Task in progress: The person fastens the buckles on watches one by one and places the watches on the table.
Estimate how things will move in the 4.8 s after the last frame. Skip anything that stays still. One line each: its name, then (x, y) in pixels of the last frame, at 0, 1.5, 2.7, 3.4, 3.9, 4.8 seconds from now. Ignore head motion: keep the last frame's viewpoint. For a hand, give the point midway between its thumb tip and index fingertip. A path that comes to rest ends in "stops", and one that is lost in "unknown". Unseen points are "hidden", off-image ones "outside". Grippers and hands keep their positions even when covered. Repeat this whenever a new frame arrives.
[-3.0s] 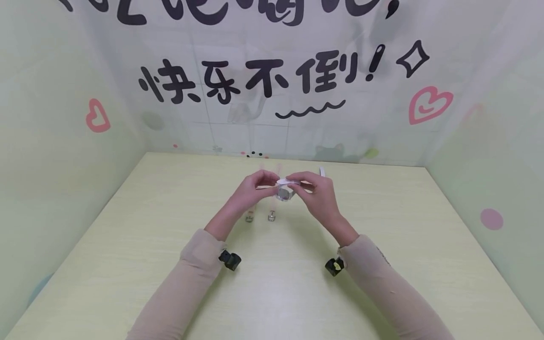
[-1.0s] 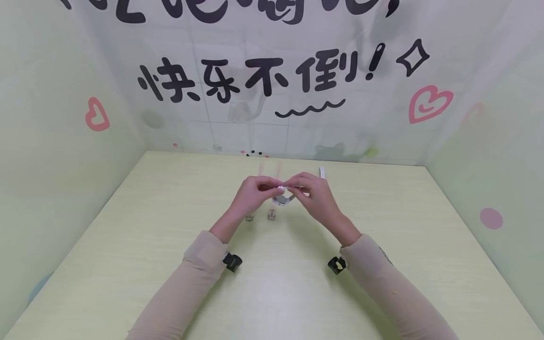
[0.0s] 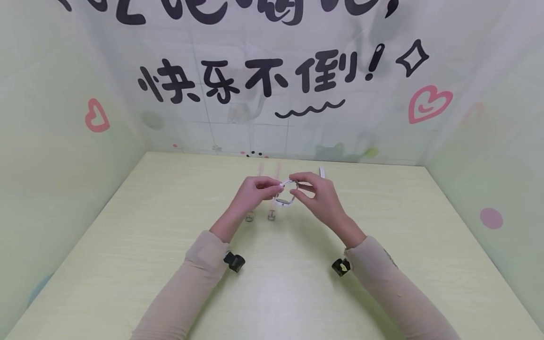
white watch with squarish face: (286, 195) (290, 188) (295, 185) (297, 191) (298, 197) (299, 200)
left hand: (275, 187) (274, 182) (282, 181) (285, 189) (286, 196) (283, 194)
right hand: (283, 185) (288, 183) (293, 179) (294, 186) (294, 192) (295, 190)

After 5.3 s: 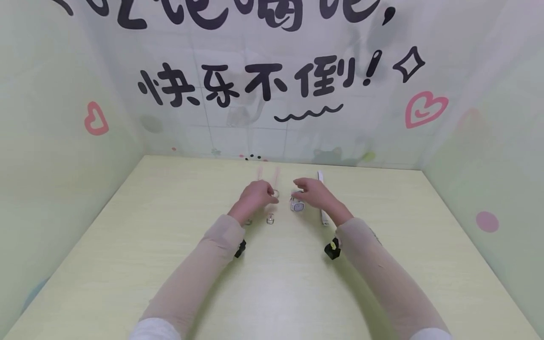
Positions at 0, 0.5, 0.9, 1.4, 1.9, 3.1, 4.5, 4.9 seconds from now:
pink watch with round face: (275, 195) (275, 195) (276, 195) (279, 196) (281, 194) (295, 172) (292, 184) (294, 188)
left hand: (268, 199) (262, 210) (265, 211) (265, 210) (268, 196) (277, 177) (264, 185) (263, 185)
right hand: (286, 188) (277, 189) (278, 190) (283, 190) (283, 191) (291, 170) (312, 161) (311, 160)

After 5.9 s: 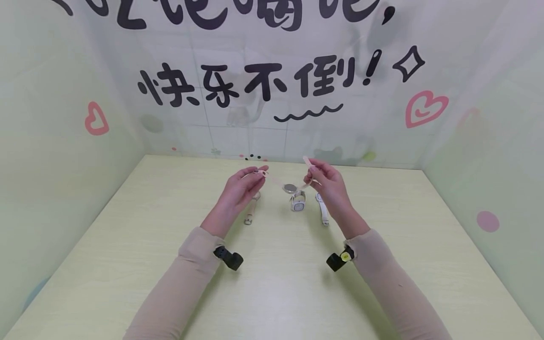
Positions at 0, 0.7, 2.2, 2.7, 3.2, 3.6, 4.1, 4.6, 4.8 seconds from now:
left hand: (252, 171) (259, 168) (275, 173) (278, 176) (276, 175) (274, 175) (270, 172) stops
right hand: (301, 165) (298, 169) (286, 176) (285, 177) (281, 177) (278, 180) stops

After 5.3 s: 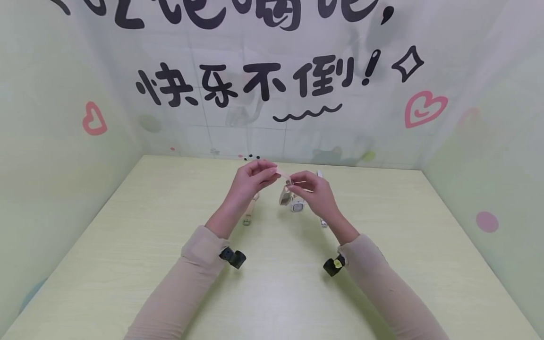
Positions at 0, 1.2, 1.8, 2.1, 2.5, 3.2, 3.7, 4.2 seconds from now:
left hand: (268, 168) (278, 186) (279, 188) (279, 188) (280, 188) (279, 189) stops

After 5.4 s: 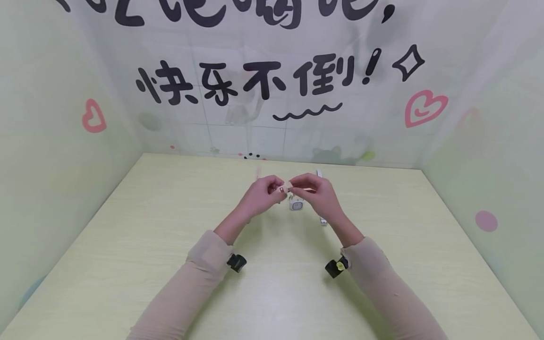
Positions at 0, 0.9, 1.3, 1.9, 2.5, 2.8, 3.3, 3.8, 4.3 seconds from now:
pink watch with round face: (283, 191) (282, 197) (285, 200) (284, 200) (281, 197) (279, 196) (279, 197) (278, 199) (279, 201)
right hand: (283, 185) (281, 187) (281, 181) (286, 177) (287, 180) (287, 184) (285, 187) (282, 191) (274, 195)

